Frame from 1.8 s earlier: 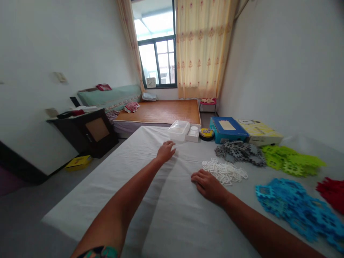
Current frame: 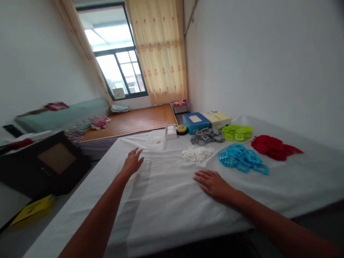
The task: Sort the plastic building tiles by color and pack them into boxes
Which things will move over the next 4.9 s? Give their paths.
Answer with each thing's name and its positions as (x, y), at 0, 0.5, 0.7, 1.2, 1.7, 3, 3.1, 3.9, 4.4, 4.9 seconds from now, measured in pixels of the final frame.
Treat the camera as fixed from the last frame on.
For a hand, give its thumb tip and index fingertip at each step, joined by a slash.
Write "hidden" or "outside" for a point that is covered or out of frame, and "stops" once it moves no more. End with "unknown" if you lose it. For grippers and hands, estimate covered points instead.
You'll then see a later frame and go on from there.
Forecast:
clear plastic container: (153, 144) (155, 145) (160, 156) (177, 175) stops
clear plastic lid: (121, 162) (125, 168) stops
left hand: (139, 158)/(140, 151) (153, 152)/(155, 151) (159, 166)/(160, 163) (176, 182)/(177, 175) (167, 154)/(167, 148) (165, 156)/(167, 153) stops
right hand: (201, 186)/(193, 179) (204, 181)/(198, 173) (205, 180)/(199, 173) (224, 164)/(221, 157) (232, 162)/(230, 154) (224, 163)/(228, 148) (223, 163)/(225, 149) (225, 161)/(225, 152) stops

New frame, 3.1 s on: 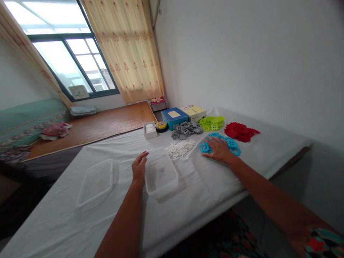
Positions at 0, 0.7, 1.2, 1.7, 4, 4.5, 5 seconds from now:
bunch of red tiles: (240, 132) (240, 132) (240, 132) (240, 132) (237, 130) (210, 125) (161, 173)
left hand: (146, 158)/(148, 154) (146, 158)/(148, 154) (146, 159)/(148, 155) (146, 160)/(148, 155) (147, 157)/(148, 154) (146, 158)/(148, 155) (139, 155)/(148, 154)
right hand: (204, 153)/(204, 140) (206, 152)/(204, 143) (206, 152)/(204, 145) (206, 153)/(204, 145) (238, 133)/(235, 124) (210, 132)/(203, 120) (167, 167)/(150, 169)

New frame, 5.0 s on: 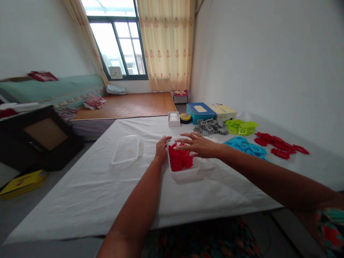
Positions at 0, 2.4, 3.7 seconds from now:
handful of red tiles: (264, 139) hidden (178, 148)

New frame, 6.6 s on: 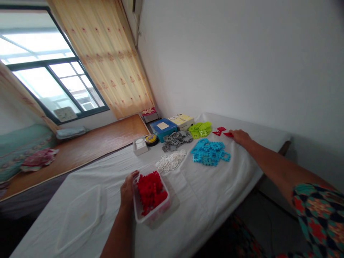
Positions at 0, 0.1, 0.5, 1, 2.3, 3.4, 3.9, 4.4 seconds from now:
handful of red tiles: (230, 135) (230, 134) (201, 132) (129, 194) hidden hidden hidden hidden
right hand: (232, 135)/(229, 134) (232, 135)/(230, 135) (204, 136)/(200, 131) (141, 186)/(141, 174) (153, 193)/(143, 193) (152, 199)/(148, 200) (213, 133)/(218, 128) (217, 133)/(219, 130)

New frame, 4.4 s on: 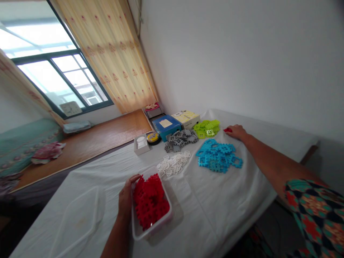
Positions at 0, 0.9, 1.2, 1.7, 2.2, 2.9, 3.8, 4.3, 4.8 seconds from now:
clear plastic container: (152, 208) (152, 208) (152, 208) (152, 208) (152, 208) (152, 208) (152, 208) (149, 208) (187, 171)
clear plastic lid: (76, 224) (76, 224) (76, 224) (76, 224) (81, 228) (87, 205) (151, 198) (145, 198) (186, 163)
bunch of red tiles: (151, 201) (151, 201) (151, 205) (152, 202) (152, 202) (152, 202) (152, 202) (146, 201) (187, 167)
few red tiles: (228, 130) (131, 211) hidden hidden hidden hidden hidden hidden hidden
left hand: (132, 181)/(140, 178) (133, 183)/(143, 184) (140, 185)/(145, 182) (131, 182)/(137, 178) (99, 235)/(88, 224) (98, 214)/(101, 195) (129, 221)/(125, 208) (135, 213)/(125, 203) (168, 209)/(158, 189)
right hand: (225, 133)/(227, 129) (146, 198)/(147, 192) (151, 211)/(146, 207) (157, 198)/(151, 196) (185, 185)/(179, 185) (186, 184)/(181, 187) (176, 185)/(173, 187) unknown

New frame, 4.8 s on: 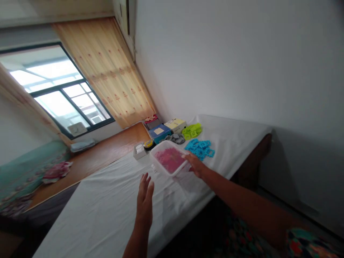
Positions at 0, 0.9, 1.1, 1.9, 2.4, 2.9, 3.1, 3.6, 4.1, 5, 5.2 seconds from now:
clear plastic container: (170, 163) (232, 129) stops
clear plastic lid: (169, 157) (232, 124) stops
bunch of red tiles: (170, 160) (232, 128) stops
small white cardboard box: (139, 151) (139, 151) (139, 151) (139, 151) (139, 151) (138, 153) (137, 156) (144, 177) (158, 188) stops
white molded insert tray: (139, 148) (139, 148) (139, 148) (139, 148) (139, 149) (138, 151) (136, 154) (144, 174) (157, 185) (187, 182) (187, 182)
left hand: (152, 183)/(147, 174) (121, 204)/(121, 198) (123, 191)/(124, 188) (137, 163)/(137, 157) (135, 163)/(134, 156) (135, 163)/(137, 157) (137, 163)/(138, 158) (139, 189)/(142, 188) (139, 175)/(142, 172) (144, 178)/(146, 174) (143, 178)/(145, 174)
right hand: (182, 157)/(181, 153) (236, 114)/(238, 111) (198, 135)/(194, 131) (158, 184)/(153, 187) (158, 183)/(154, 185) (158, 182)/(154, 184) (158, 181)/(154, 183) (160, 166)/(157, 165) (148, 184)/(148, 177) (177, 166)/(177, 159) (189, 158)/(188, 145)

